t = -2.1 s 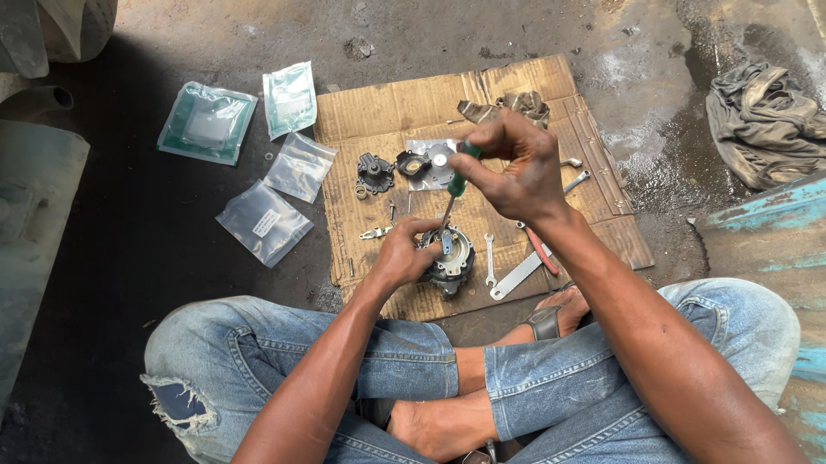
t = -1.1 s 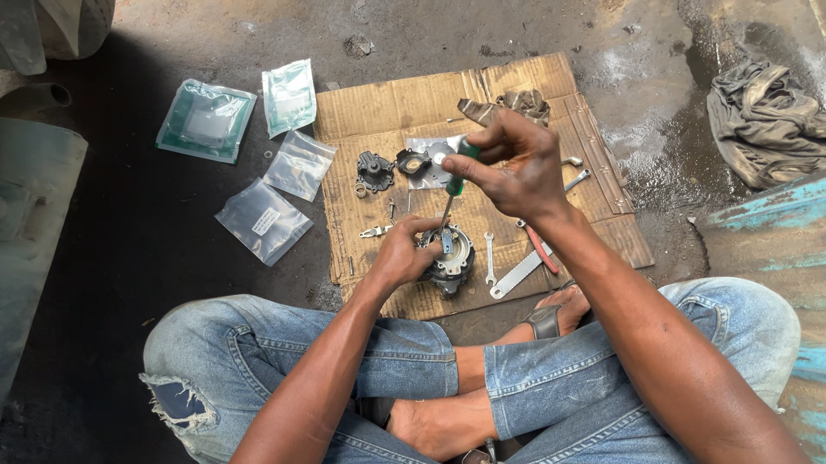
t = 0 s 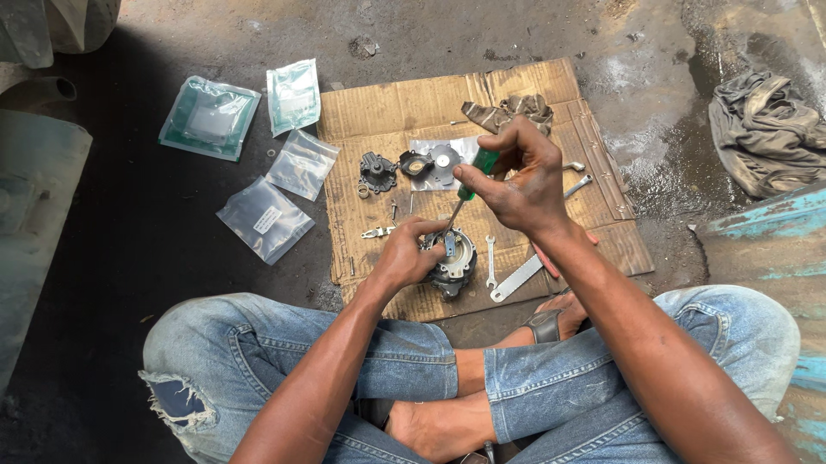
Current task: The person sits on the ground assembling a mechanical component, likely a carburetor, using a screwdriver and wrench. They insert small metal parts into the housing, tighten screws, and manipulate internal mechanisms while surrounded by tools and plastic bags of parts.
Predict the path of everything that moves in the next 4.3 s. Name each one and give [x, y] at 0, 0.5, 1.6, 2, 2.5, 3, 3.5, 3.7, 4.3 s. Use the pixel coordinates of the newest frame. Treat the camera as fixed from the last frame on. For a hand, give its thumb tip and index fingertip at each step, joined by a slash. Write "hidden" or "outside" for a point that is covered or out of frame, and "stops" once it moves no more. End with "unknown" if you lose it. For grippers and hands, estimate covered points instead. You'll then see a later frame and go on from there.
green-handled screwdriver: [465, 195] [459, 191] [459, 193] [456, 192] [454, 194] [498, 200] [513, 261] [508, 263] [499, 271]
metal carburetor body: [449, 260] [448, 260] [448, 262] [447, 263] [444, 261] [447, 265] [430, 263] [424, 266] [420, 270]
left hand: [441, 252]/[445, 224] [440, 253]/[444, 225] [441, 251]/[443, 223] [441, 254]/[444, 225] [437, 250]/[440, 221] [455, 266]/[453, 223] [428, 256]/[429, 242] [432, 263]/[433, 234] [428, 268]/[425, 238]
right hand: [458, 168]/[485, 152] [459, 177]/[475, 145] [452, 172]/[481, 147] [453, 172]/[474, 149] [453, 175]/[477, 160] [508, 200]/[511, 186] [525, 275]/[518, 254] [524, 275]/[512, 256] [513, 284]/[513, 271]

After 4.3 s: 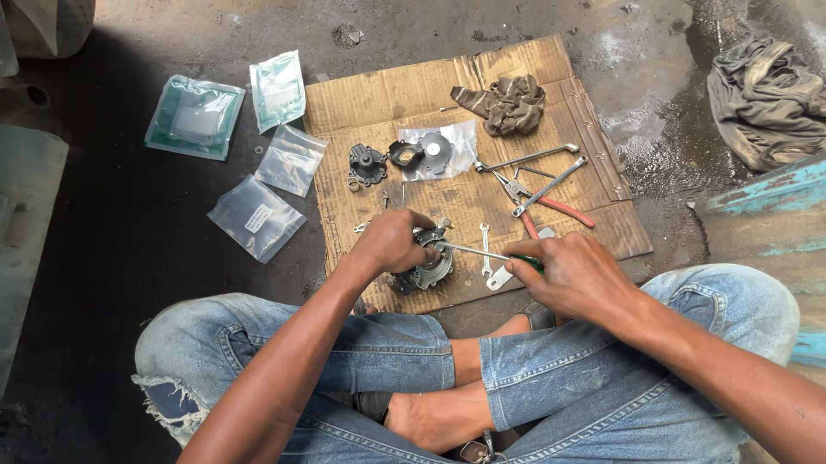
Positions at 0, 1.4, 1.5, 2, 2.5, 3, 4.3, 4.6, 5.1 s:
green-handled screwdriver: [501, 256] [498, 256] [496, 255] [494, 252] [491, 251] [494, 251] [499, 269] [498, 274] [492, 261]
left hand: [431, 256]/[428, 227] [428, 254]/[428, 223] [427, 253]/[426, 221] [417, 250]/[427, 222] [419, 249]/[428, 219] [421, 249]/[425, 220] [441, 260]/[425, 247] [437, 261]/[424, 251] [416, 253]/[425, 236]
right hand: [515, 268]/[515, 255] [505, 266]/[505, 255] [504, 265]/[504, 254] [503, 264]/[505, 248] [502, 265]/[501, 248] [502, 266]/[498, 247] [513, 287]/[503, 265] [509, 287]/[501, 268] [505, 274]/[494, 255]

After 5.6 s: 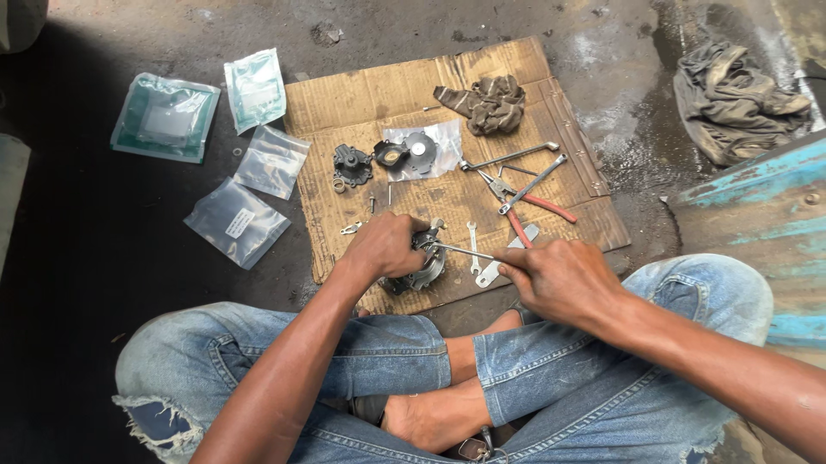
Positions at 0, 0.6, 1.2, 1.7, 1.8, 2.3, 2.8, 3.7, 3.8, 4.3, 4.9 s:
green-handled screwdriver: [494, 258] [494, 266] [492, 269] [492, 262] [492, 258] [492, 259] [491, 259] [486, 265] [486, 267] [486, 274] [500, 268]

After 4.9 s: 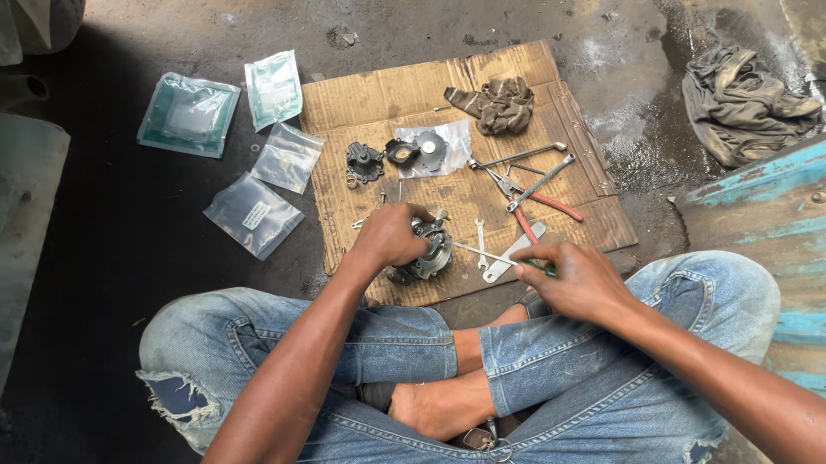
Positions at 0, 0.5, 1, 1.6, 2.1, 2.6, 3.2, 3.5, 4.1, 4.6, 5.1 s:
green-handled screwdriver: [511, 262] [509, 267] [511, 265] [518, 239] [516, 233] [521, 236] [515, 238] stops
right hand: [513, 268]/[515, 253] [521, 275]/[521, 268] [519, 265]/[520, 267] [526, 240]/[543, 235] [522, 233]/[531, 217] [517, 252]/[528, 210] [522, 243]/[526, 226] [526, 244]/[533, 229] [529, 248]/[536, 233] [523, 251]/[531, 235] [520, 253]/[529, 238]

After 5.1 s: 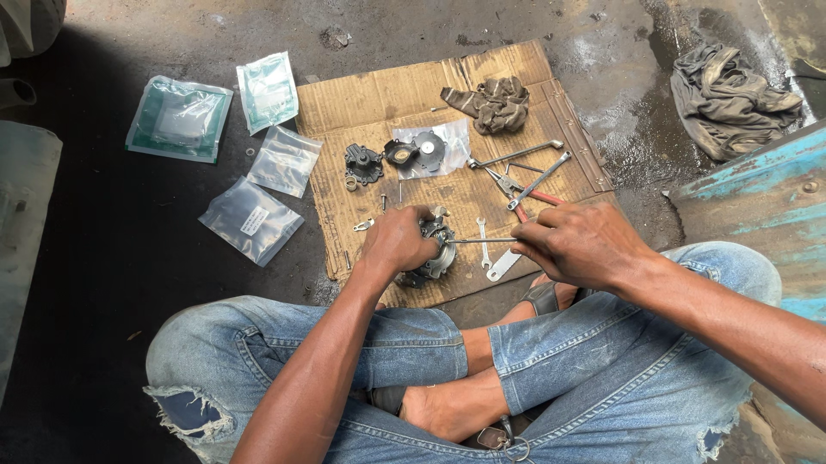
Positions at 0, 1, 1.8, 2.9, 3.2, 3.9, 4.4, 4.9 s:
left hand: [423, 248]/[425, 217] [431, 248]/[429, 213] [442, 246]/[429, 226] stops
right hand: [517, 251]/[525, 235] [526, 250]/[534, 236] [526, 239]/[527, 219] [523, 234]/[525, 216] [519, 240]/[523, 221] [517, 240]/[525, 218] [520, 230]/[522, 217] [520, 238]/[525, 218]

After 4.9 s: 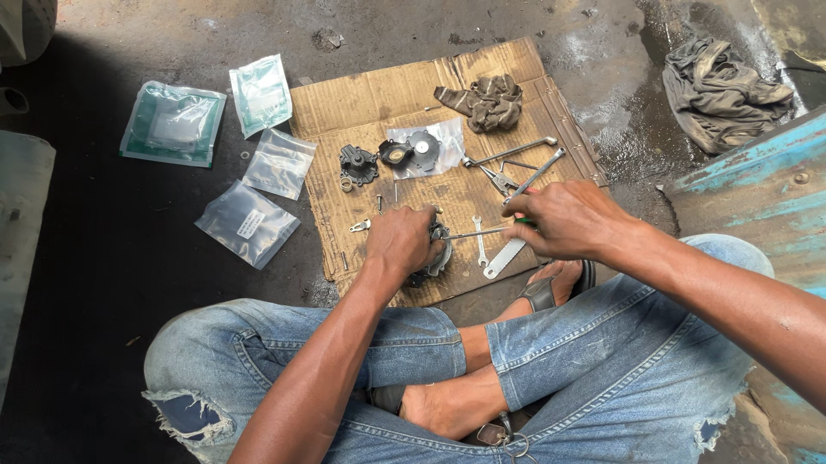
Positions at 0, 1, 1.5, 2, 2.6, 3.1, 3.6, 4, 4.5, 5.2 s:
green-handled screwdriver: [505, 228] [507, 231] [504, 237] [507, 257] [506, 275] [501, 255] [507, 267] [508, 274] stops
metal carburetor body: [432, 253] [432, 253] [429, 253] [430, 262] [424, 263] [423, 258] [426, 266] stops
left hand: [439, 244]/[426, 224] [438, 244]/[422, 227] [436, 243]/[416, 229] [431, 247]/[426, 239] [422, 253]/[422, 247] [431, 252]/[409, 209] [427, 277]/[422, 231] [422, 274]/[421, 236] [424, 271]/[422, 230] [430, 268]/[423, 231]
right hand: [515, 236]/[519, 217] [509, 237]/[517, 226] [507, 249]/[518, 238] [537, 276]/[508, 248] [511, 280]/[506, 274] [520, 271]/[507, 245] [519, 281]/[514, 261] [516, 286]/[509, 270] [517, 280]/[510, 272] [521, 282]/[519, 276]

